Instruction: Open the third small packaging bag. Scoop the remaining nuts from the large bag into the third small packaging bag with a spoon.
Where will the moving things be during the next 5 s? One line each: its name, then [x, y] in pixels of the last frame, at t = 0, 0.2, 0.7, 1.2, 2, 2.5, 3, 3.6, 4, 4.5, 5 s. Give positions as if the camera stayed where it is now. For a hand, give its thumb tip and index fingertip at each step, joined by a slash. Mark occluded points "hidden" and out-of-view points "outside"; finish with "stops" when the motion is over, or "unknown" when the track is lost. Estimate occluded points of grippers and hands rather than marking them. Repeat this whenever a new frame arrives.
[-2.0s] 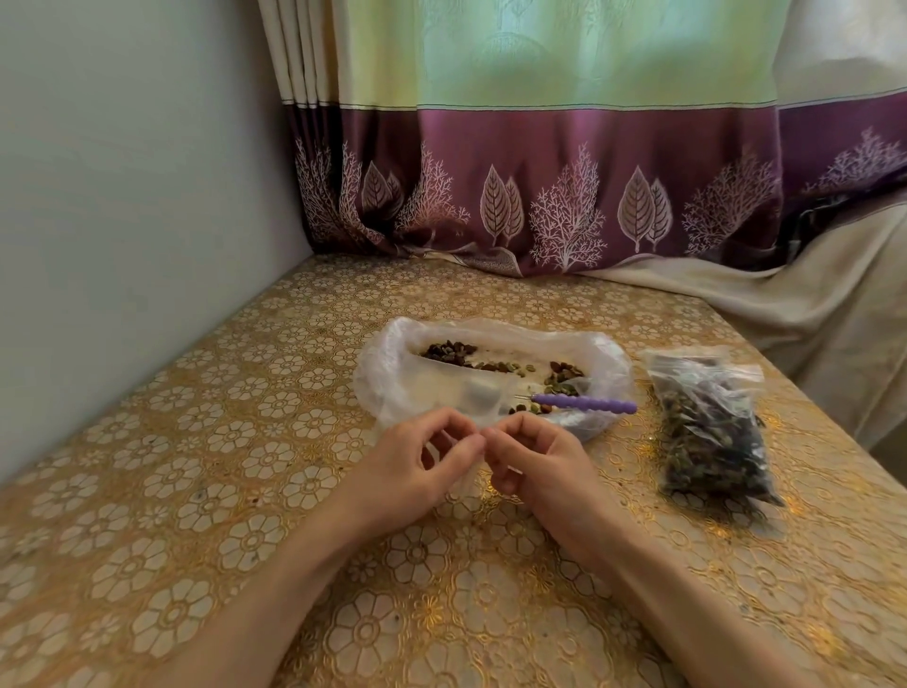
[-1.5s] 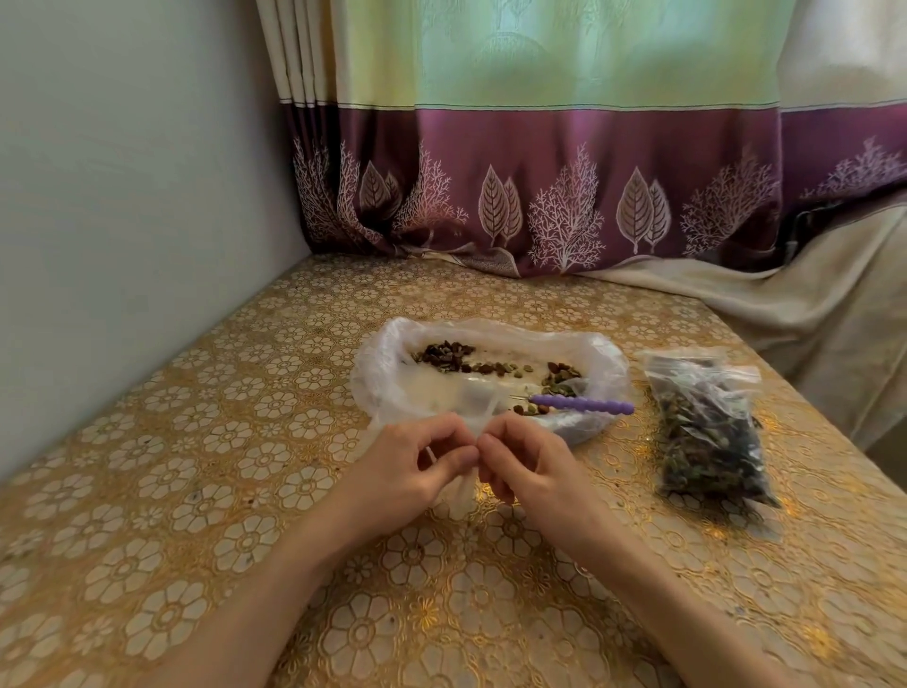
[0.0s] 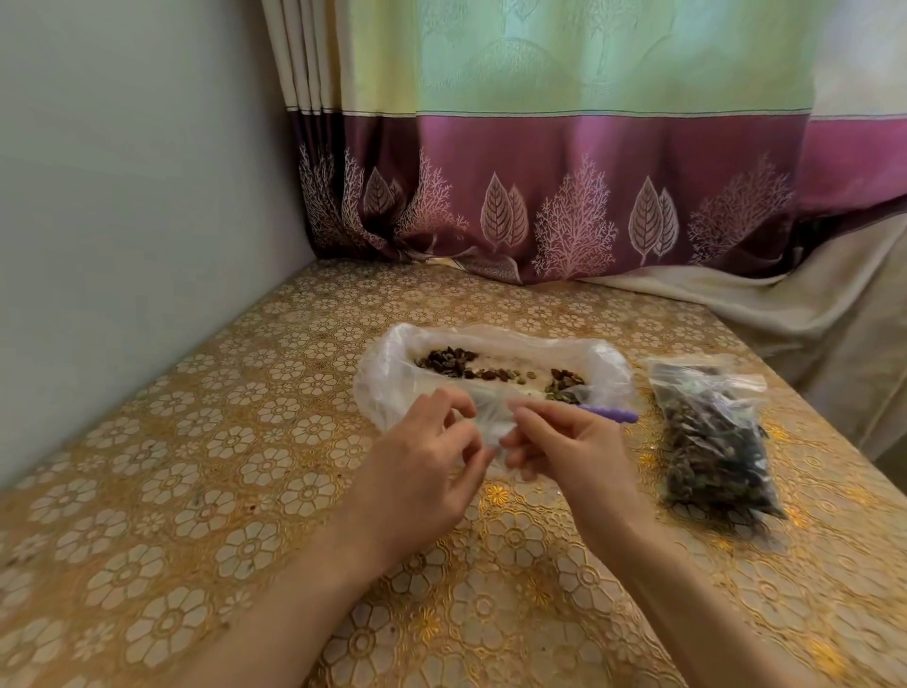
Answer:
small clear zip bag: [475, 418] [475, 425] [462, 432] [457, 415] [449, 414] [434, 403] [431, 395] [413, 389] [404, 392] [396, 401] [379, 394]
metal spoon with purple handle: [584, 413] [584, 413] [584, 413] [584, 413] [548, 409] [563, 400] [619, 382] [582, 412] [574, 409] [551, 359] [486, 339]
left hand: [498, 449]/[473, 457] [503, 453]/[487, 453] [472, 495]/[461, 376] [386, 412]/[382, 390] [502, 464]/[475, 379] [479, 426]/[450, 362] [473, 417]/[444, 357] [450, 413]/[422, 348] [446, 418]/[414, 348] [443, 413]/[411, 357] [432, 392]/[397, 345]
right hand: [513, 411]/[500, 406] [504, 430]/[484, 415] [495, 441]/[489, 404] [512, 427]/[502, 407] [547, 398]/[542, 378] [596, 390]/[596, 401] [636, 381]/[626, 374] [614, 393]/[590, 414] [614, 390]/[598, 407] [596, 344]/[580, 354] [524, 336]/[504, 327]

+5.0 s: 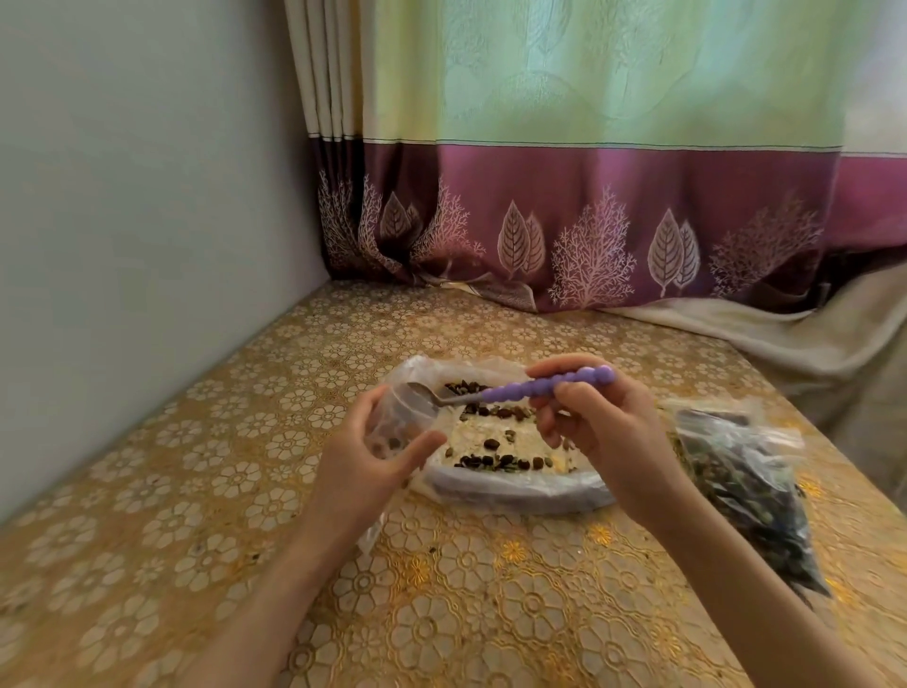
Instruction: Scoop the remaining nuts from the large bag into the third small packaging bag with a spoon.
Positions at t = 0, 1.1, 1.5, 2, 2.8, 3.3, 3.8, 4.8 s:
small clear zip bag: [394, 440] [437, 479] [437, 482] [433, 467] [410, 468] [403, 462] [381, 453] [396, 464]
metal spoon with purple handle: [510, 392] [632, 493] [632, 474] [638, 476] [545, 426] [588, 402] [637, 454] [588, 441]
left hand: [451, 443]/[413, 385] [480, 490]/[461, 466] [482, 496]/[453, 482] [476, 480]/[454, 448] [463, 465]/[447, 428] [460, 455]/[433, 410] [420, 427]/[406, 398] [451, 460]/[420, 418]
right hand: [549, 386]/[529, 378] [653, 464]/[639, 492] [639, 473]/[635, 480] [665, 482]/[650, 471] [586, 427]/[561, 419] [635, 401]/[607, 399] [672, 441]/[648, 448] [627, 430]/[604, 448]

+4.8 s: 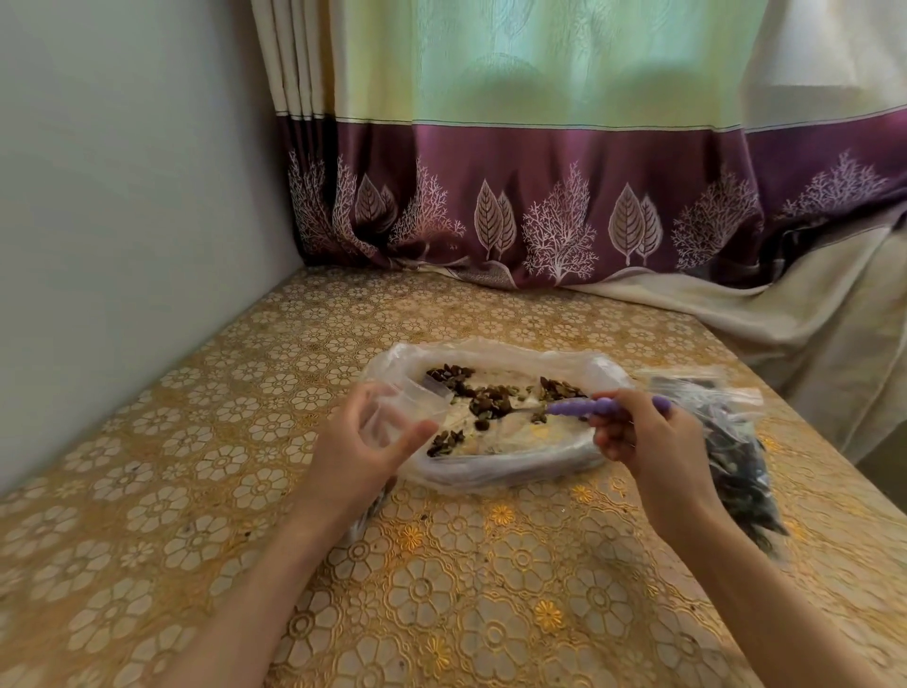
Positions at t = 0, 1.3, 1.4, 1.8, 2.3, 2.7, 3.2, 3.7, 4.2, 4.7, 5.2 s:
small clear zip bag: [387, 437] [367, 429] [366, 430] [362, 430] [364, 432] [390, 437] [392, 434] [363, 432] [357, 428] [356, 428] [377, 426]
metal spoon with purple handle: [570, 407] [578, 383] [578, 389] [544, 419] [520, 443] [557, 398] [497, 397] [562, 373] [567, 371] [485, 379] [511, 379]
left hand: [442, 428]/[407, 393] [405, 400]/[383, 383] [403, 398]/[380, 378] [402, 395]/[379, 374] [403, 396]/[379, 375] [448, 435]/[418, 399] [444, 428]/[411, 389] [395, 394]/[368, 365] [392, 388]/[361, 361] [387, 390]/[363, 364] [420, 408]/[385, 376]
right hand: [606, 395]/[585, 412] [603, 362]/[573, 380] [607, 367]/[576, 386] [579, 395]/[546, 405] [558, 411]/[539, 438] [605, 378]/[580, 394] [543, 390]/[516, 389] [606, 349]/[571, 373] [601, 330]/[576, 364] [509, 362]/[488, 378] [544, 372]/[534, 376]

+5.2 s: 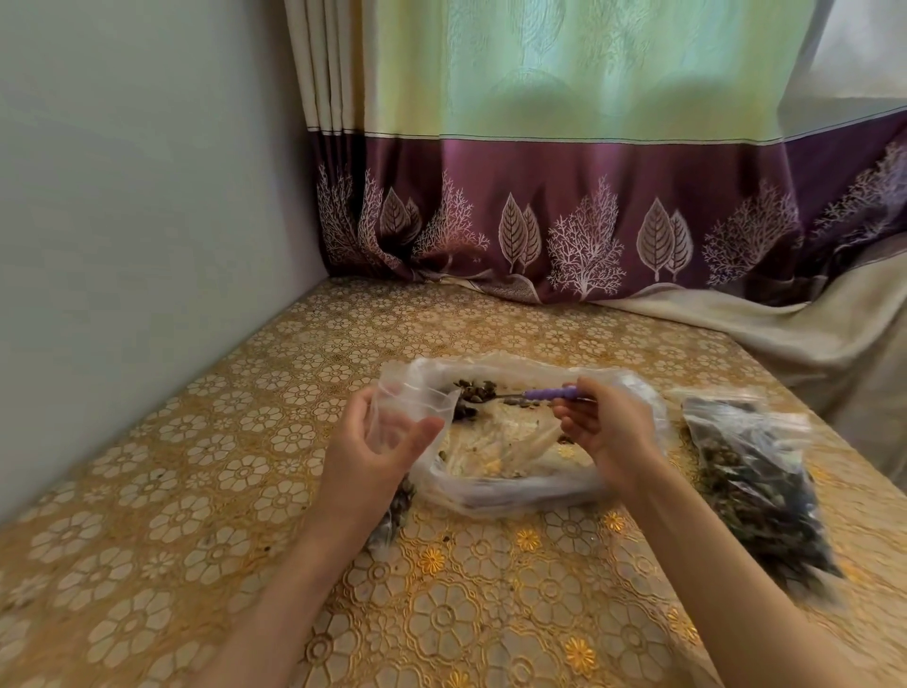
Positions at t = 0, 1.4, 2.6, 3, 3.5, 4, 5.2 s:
small clear zip bag: [400, 440] [389, 444] [394, 446] [395, 446] [394, 449] [410, 451] [427, 452]
metal spoon with purple handle: [537, 394] [538, 394] [520, 384] [508, 342] [506, 332] [626, 401] [631, 422]
left hand: [445, 423]/[408, 388] [423, 409]/[396, 388] [427, 410]/[403, 387] [425, 414]/[405, 391] [425, 417]/[403, 392] [455, 441]/[435, 438] [472, 472]/[441, 441]
right hand: [572, 388]/[562, 392] [576, 353]/[562, 379] [551, 383]/[542, 384] [552, 320]/[536, 335] [552, 309]/[532, 316] [668, 380]/[642, 398] [666, 407]/[634, 419]

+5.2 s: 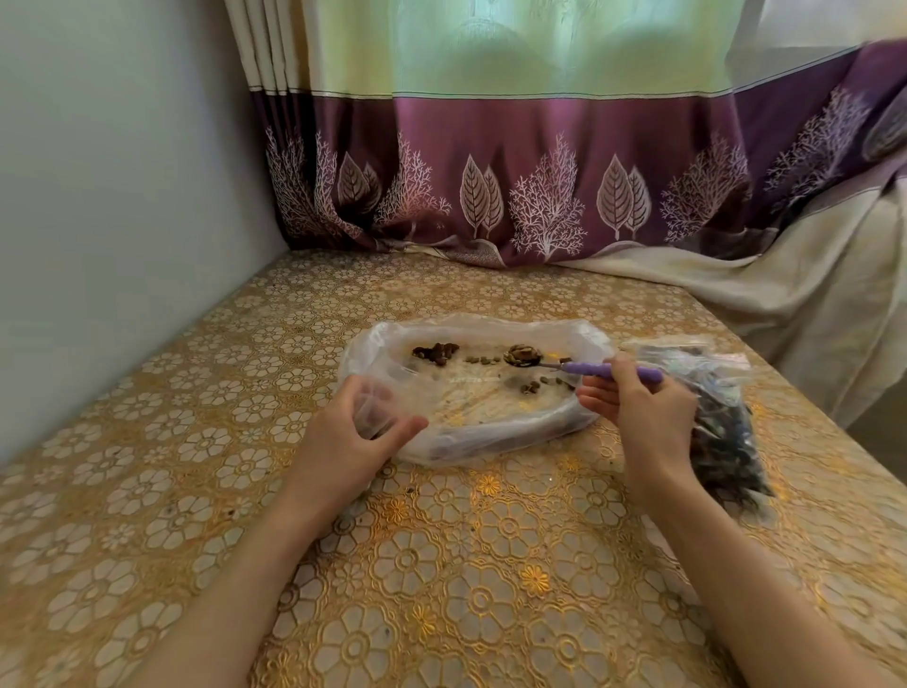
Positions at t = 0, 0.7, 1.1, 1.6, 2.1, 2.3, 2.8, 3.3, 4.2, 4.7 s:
small clear zip bag: [385, 409] [363, 406] [362, 407] [389, 406] [399, 411] [397, 411] [398, 410] [396, 413] [383, 412] [376, 414]
metal spoon with purple handle: [584, 369] [459, 339] [476, 321] [597, 375] [600, 375] [596, 372] [603, 381] [584, 388] [543, 348] [470, 362]
left hand: [430, 423]/[401, 399] [410, 399]/[380, 366] [401, 386]/[374, 361] [427, 415]/[401, 396] [430, 424]/[403, 405] [426, 425]/[401, 403] [428, 424]/[404, 400] [428, 422]/[403, 399] [427, 414]/[401, 386] [419, 407]/[393, 379]
right hand: [615, 352]/[586, 365] [497, 317]/[479, 324] [524, 310]/[501, 307] [635, 340]/[601, 372] [607, 349]/[609, 373] [600, 342]/[606, 368] [631, 369]/[604, 372] [608, 376]/[587, 381] [588, 330]/[562, 351] [514, 354]/[493, 345]

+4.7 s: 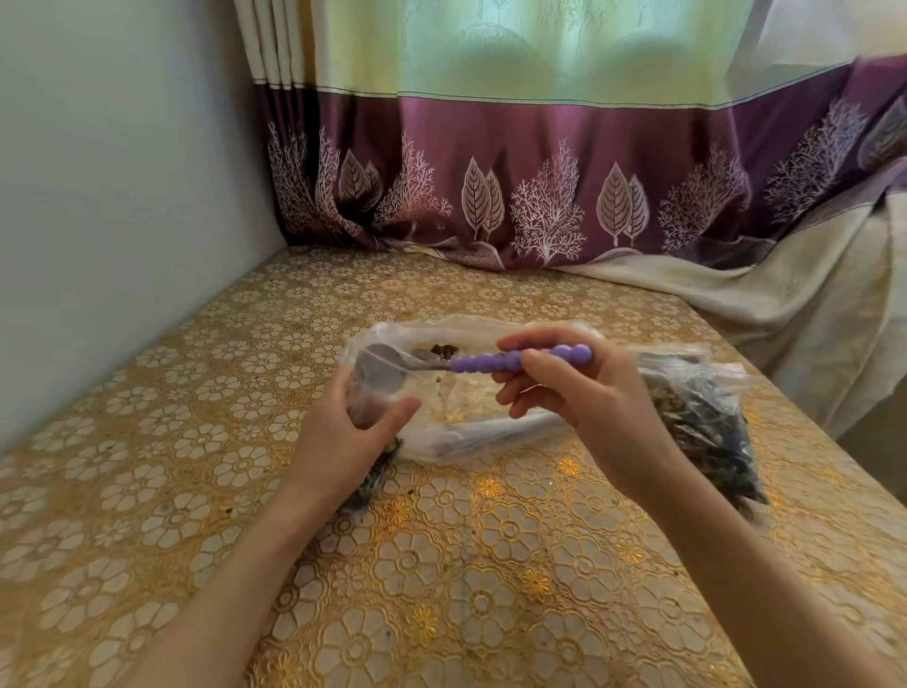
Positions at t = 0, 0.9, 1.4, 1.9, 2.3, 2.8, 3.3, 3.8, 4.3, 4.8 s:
small clear zip bag: [378, 413] [402, 411] [401, 411] [390, 411] [381, 410] stops
metal spoon with purple handle: [476, 363] [592, 371] [588, 376] [574, 368] [528, 352] [485, 377] [578, 363] [553, 342] [543, 349] [515, 312]
left hand: [422, 406]/[395, 378] [434, 420]/[409, 401] [433, 423]/[407, 403] [430, 416]/[410, 393] [425, 410]/[403, 381] [425, 408]/[400, 382] [425, 408]/[399, 384] [426, 406]/[407, 390] [424, 407]/[407, 391] [412, 397]/[397, 382]
right hand: [520, 356]/[500, 346] [614, 347]/[584, 362] [596, 366]/[586, 368] [599, 359]/[581, 360] [570, 346]/[548, 345] [524, 386]/[510, 368] [601, 339]/[575, 358] [578, 310]/[552, 339] [566, 344]/[542, 351] [557, 298]/[533, 318]

